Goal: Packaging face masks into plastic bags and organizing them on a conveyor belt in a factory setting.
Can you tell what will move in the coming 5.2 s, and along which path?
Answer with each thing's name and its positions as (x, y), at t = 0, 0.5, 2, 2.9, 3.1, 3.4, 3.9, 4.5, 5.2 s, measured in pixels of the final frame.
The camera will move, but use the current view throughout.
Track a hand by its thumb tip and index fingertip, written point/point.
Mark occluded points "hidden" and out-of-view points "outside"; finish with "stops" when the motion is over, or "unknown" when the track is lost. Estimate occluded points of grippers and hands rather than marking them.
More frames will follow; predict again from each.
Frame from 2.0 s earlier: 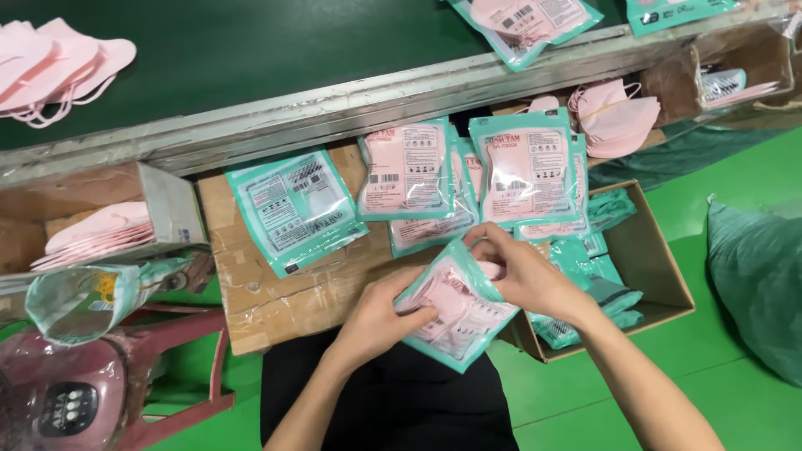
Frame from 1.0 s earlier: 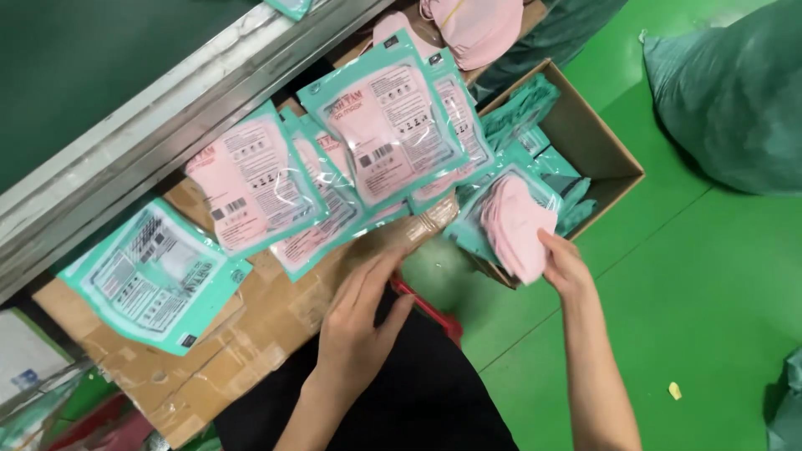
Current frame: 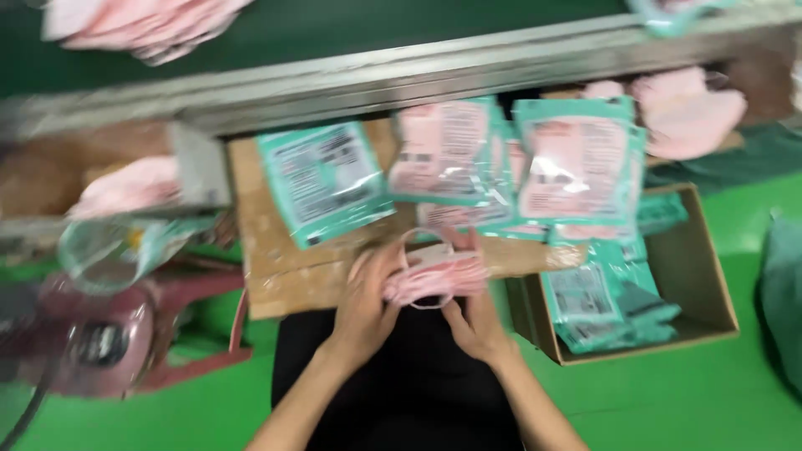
stack of pink face masks: (434, 276) (413, 228) (354, 207) (409, 303) (412, 274) (451, 180) outside outside hidden
teal plastic mask bag: (325, 180) (309, 182) (323, 217) (381, 314) (390, 284) outside outside stops
stack of pink face masks: (150, 23) (150, 23) (150, 23) (150, 23) (150, 23) (231, 25) (386, 261) (339, 265) (388, 235)
teal plastic mask bag: hidden hidden (257, 224) (257, 224) (257, 224) (257, 224) (257, 224) (257, 224) (278, 199)
left hand: (405, 286)/(396, 248) (330, 239)/(334, 223) (412, 320)/(407, 294) (351, 284)/(347, 273) (355, 261)/(340, 238) (324, 76)/(285, 2) (372, 264)/(379, 227) (379, 275)/(331, 211) (326, 238)/(327, 226)
right hand: (443, 294)/(475, 245) (435, 218)/(435, 197) (396, 252)/(388, 248) (454, 239)/(449, 224) (466, 218)/(474, 210) (551, 60)/(587, 28) (406, 245)/(404, 193) (368, 285)/(392, 200) (427, 210)/(422, 195)

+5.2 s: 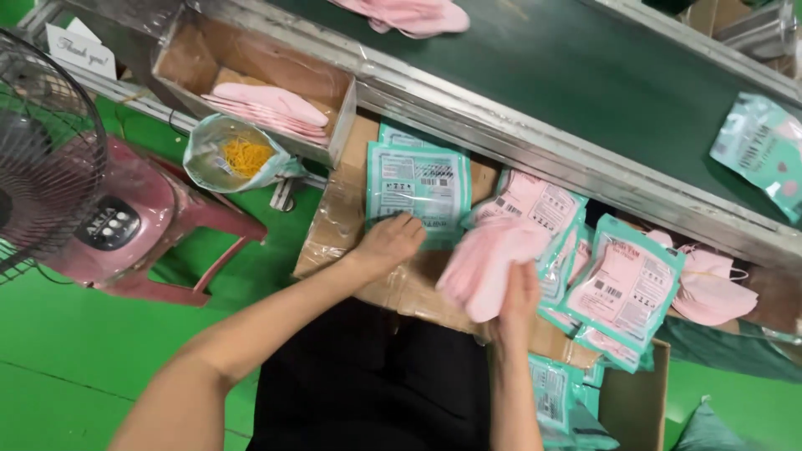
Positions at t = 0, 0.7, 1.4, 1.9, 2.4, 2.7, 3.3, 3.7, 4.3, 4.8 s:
stack of pink face masks: (486, 266) (452, 278) (464, 217) (467, 303) (458, 333) (471, 332) (677, 232) outside stops
teal plastic mask bag: (417, 192) (444, 201) (453, 216) (468, 301) (468, 333) (498, 330) (792, 205) outside stops
stack of pink face masks: (407, 15) (407, 15) (407, 15) (407, 15) (407, 15) (407, 15) (407, 15) (655, 176) (519, 296) (492, 280)
left hand: (409, 241)/(417, 232) (425, 288)/(420, 274) (478, 338)/(482, 323) (438, 283)/(435, 273) (457, 299)/(456, 286) (474, 300)/(476, 291) (567, 137)/(584, 53) (544, 186)/(582, 169) (451, 295)/(463, 246) (458, 304)/(450, 231)
right hand: (516, 261)/(514, 246) (468, 263)/(477, 257) (485, 271)/(483, 271) (529, 298)/(546, 281) (522, 301)/(523, 295) (526, 317)/(528, 321) (755, 219)/outside (607, 237)/(666, 193) (482, 313)/(549, 258) (456, 302)/(512, 245)

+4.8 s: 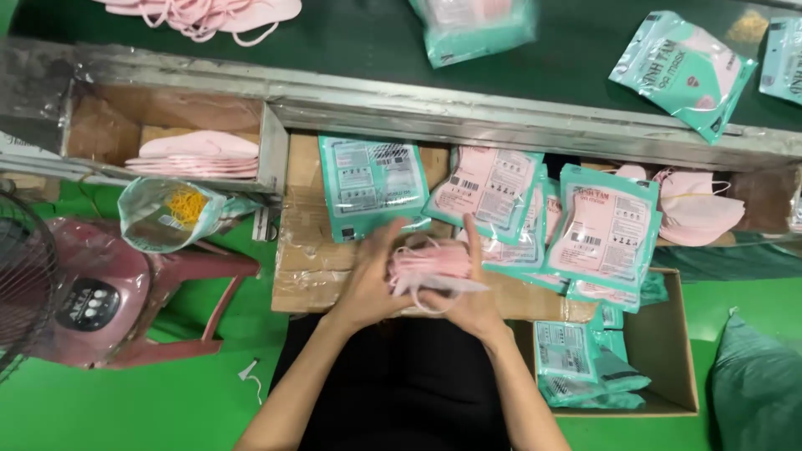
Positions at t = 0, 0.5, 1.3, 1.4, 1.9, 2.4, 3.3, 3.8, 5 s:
stack of pink face masks: (430, 268) (429, 261) (406, 245) (403, 251) (407, 283) (429, 259) (436, 280) (430, 317) (777, 66)
teal plastic mask bag: (373, 185) (373, 185) (373, 185) (367, 185) (383, 201) (398, 205) (440, 274) (435, 309) (752, 66)
teal plastic mask bag: (487, 190) (487, 190) (487, 190) (487, 190) (487, 190) (487, 190) (487, 190) (487, 190) (464, 254)
stack of pink face masks: (485, 190) (485, 190) (485, 190) (485, 190) (485, 190) (485, 190) (485, 190) (485, 190) (463, 257)
left hand: (421, 291)/(398, 222) (417, 296)/(395, 221) (384, 242)/(392, 221) (386, 245)/(391, 219) (389, 260)/(388, 249) (405, 265)/(400, 247) (404, 276)/(406, 259) (402, 276)/(404, 264) (432, 259)/(430, 208)
right hand: (418, 290)/(462, 223) (422, 282)/(450, 230) (436, 237)/(438, 219) (429, 238)/(434, 220) (416, 260)/(431, 247) (440, 254)/(454, 238) (468, 279)/(491, 256) (478, 279)/(478, 277) (498, 243)/(508, 212)

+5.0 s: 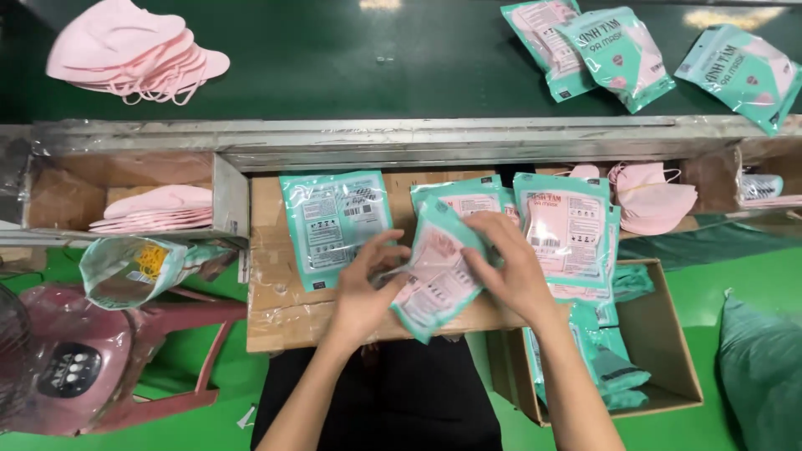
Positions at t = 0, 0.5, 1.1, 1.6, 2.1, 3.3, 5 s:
teal plastic mask bag: (437, 269) (450, 271) (448, 308) (488, 385) (565, 356) stops
stack of pink face masks: (437, 272) (455, 270) (463, 314) (529, 440) (601, 370) (445, 276) (395, 296)
teal plastic mask bag: (338, 225) (338, 225) (338, 225) (338, 225) (338, 225) (341, 225) (383, 264)
left hand: (410, 279)/(399, 231) (418, 283)/(410, 259) (441, 327)/(445, 294) (470, 356)/(484, 341) (522, 364)/(536, 339) (347, 277)/(347, 265) (400, 308)/(385, 268)
right hand: (466, 253)/(468, 223) (482, 304)/(459, 284) (498, 323)/(502, 302) (568, 443)/(572, 407) (604, 387)/(597, 380) (461, 278)/(458, 267) (441, 306)/(454, 290)

